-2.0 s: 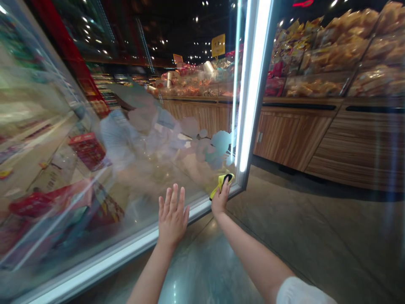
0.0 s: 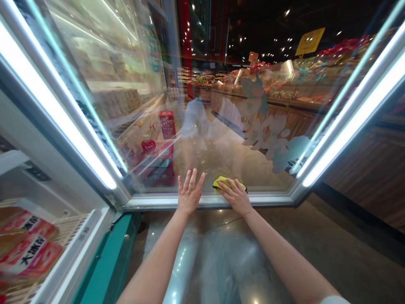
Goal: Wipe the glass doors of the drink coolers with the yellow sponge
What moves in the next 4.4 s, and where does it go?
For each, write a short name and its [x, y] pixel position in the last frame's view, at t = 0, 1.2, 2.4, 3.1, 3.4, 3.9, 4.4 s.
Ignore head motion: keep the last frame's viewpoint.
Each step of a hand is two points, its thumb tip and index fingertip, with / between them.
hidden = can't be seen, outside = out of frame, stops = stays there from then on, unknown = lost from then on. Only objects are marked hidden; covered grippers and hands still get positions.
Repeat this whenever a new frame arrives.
yellow and black sponge cloth: [225, 184] [204, 177] [166, 180] [154, 191] [151, 182] [143, 182] [151, 198]
silver-framed glass cooler door: [212, 89] [206, 75] [194, 90] [190, 92] [188, 93] [186, 96] [189, 99]
left hand: [200, 191]/[204, 175] [172, 195]/[169, 177] [144, 204]/[130, 188] [133, 206]/[115, 190] [128, 208]/[112, 193] [122, 213]/[109, 197] [122, 214]/[112, 197]
right hand: [227, 192]/[216, 188] [204, 188]/[194, 186] [162, 192]/[154, 186] [148, 203]/[142, 201] [144, 195]/[139, 192] [135, 195]/[128, 192] [144, 211]/[137, 210]

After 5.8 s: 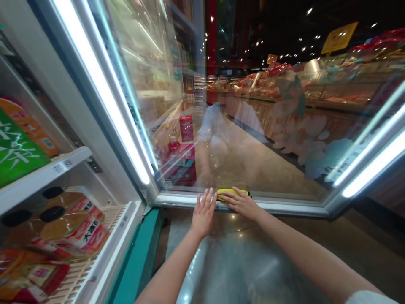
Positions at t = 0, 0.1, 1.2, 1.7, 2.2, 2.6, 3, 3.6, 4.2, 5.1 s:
yellow and black sponge cloth: [230, 193] [238, 194] [256, 201] [279, 202] [318, 198] [321, 191] [322, 190] [285, 200] [313, 198] [363, 177]
silver-framed glass cooler door: [237, 89] [240, 88] [246, 94] [250, 93] [257, 90] [263, 87] [264, 87] [261, 90] [266, 81] [275, 79]
left hand: [211, 210]/[217, 193] [219, 209]/[224, 193] [241, 209]/[244, 191] [253, 208]/[258, 191] unknown
right hand: [229, 204]/[222, 204] [237, 204]/[229, 204] [260, 209]/[252, 204] [281, 210]/[272, 204] [322, 207]/[311, 193] [321, 199]/[313, 187] [324, 198]/[313, 187] [286, 204]/[279, 196] [314, 203]/[305, 198] [364, 183]/[353, 175]

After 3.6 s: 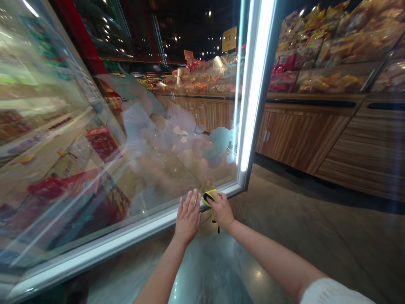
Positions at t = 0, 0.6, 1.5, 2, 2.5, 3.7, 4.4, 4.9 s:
yellow and black sponge cloth: [211, 199] [232, 186] [248, 159] [253, 147] [254, 135] [252, 143] [257, 132] [258, 121]
silver-framed glass cooler door: [139, 97] [139, 87] [148, 85] [146, 80] [141, 76] [176, 54] [160, 54] [143, 41]
left hand: [200, 212]/[201, 194] [212, 208]/[213, 192] [233, 196]/[235, 178] [241, 189]/[245, 170] [244, 173]/[246, 153] [247, 157]/[256, 138] [246, 154]/[250, 132] [246, 152]/[248, 132]
right hand: [212, 203]/[205, 198] [233, 190]/[227, 188] [250, 164]/[243, 159] [256, 154]/[248, 146] [258, 139]/[252, 130] [251, 144]/[248, 136] [256, 137]/[256, 123] [257, 126]/[259, 111]

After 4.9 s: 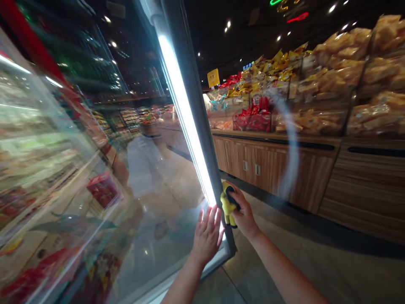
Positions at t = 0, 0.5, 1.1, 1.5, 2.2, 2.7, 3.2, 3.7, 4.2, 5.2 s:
yellow and black sponge cloth: [228, 202] [223, 171] [213, 150] [197, 91] outside outside hidden hidden hidden hidden
silver-framed glass cooler door: [108, 156] [91, 130] [24, 92] outside hidden hidden hidden hidden hidden hidden
left hand: [225, 228]/[222, 209] [214, 214]/[215, 189] [203, 205]/[208, 176] [196, 177]/[199, 146] [169, 93]/[172, 62] outside outside unknown
right hand: [229, 204]/[227, 193] [223, 176]/[220, 170] [218, 160]/[211, 149] [203, 101]/[192, 85] outside outside unknown

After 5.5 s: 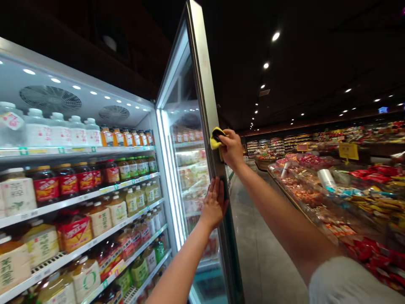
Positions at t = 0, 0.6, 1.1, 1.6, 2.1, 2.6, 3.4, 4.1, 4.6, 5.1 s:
yellow and black sponge cloth: [217, 139] [191, 112] [183, 89] [182, 77] [188, 92] [199, 137] [210, 153] [222, 200] [230, 237] [235, 269]
silver-framed glass cooler door: [196, 190] [188, 193] [188, 192] [186, 187] [188, 188] [191, 192] [194, 187] [198, 184] stops
left hand: [225, 198]/[223, 181] [207, 187]/[206, 167] [201, 145]/[192, 121] [196, 124]/[182, 102] [191, 126]/[179, 105] [195, 146]/[188, 128] [215, 180]/[204, 161] [216, 224]/[214, 198] [221, 243]/[218, 214] [222, 258]/[221, 231]
right hand: [221, 146]/[213, 140] [200, 123]/[188, 118] [191, 99]/[181, 93] [187, 84]/[179, 80] [199, 102]/[184, 93] [208, 146]/[195, 141] [215, 160]/[204, 154] [224, 211]/[217, 199] [233, 244]/[224, 236] [242, 275]/[231, 273]

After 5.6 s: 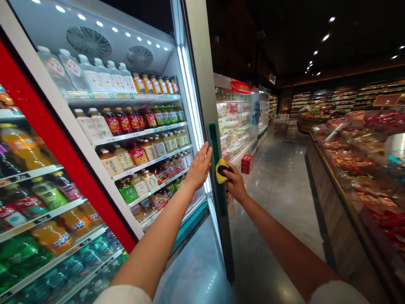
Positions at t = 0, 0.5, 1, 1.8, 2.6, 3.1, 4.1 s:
yellow and black sponge cloth: [221, 171] [182, 119] [117, 104] [53, 96] [64, 97] [12, 65] [40, 61]
silver-framed glass cooler door: [206, 139] [189, 151] [165, 156] [145, 143] [124, 136] stops
left hand: [209, 163]/[213, 147] [183, 149]/[174, 126] [139, 138]/[119, 117] [93, 143]/[62, 126] [75, 133]/[65, 118] [66, 117]/[56, 105] [55, 100]/[43, 84]
right hand: [225, 174]/[218, 168] [184, 124]/[177, 116] [119, 109]/[110, 100] [64, 99]/[49, 95] [73, 103]/[65, 97] [29, 72]/[11, 65] [45, 68]/[26, 54]

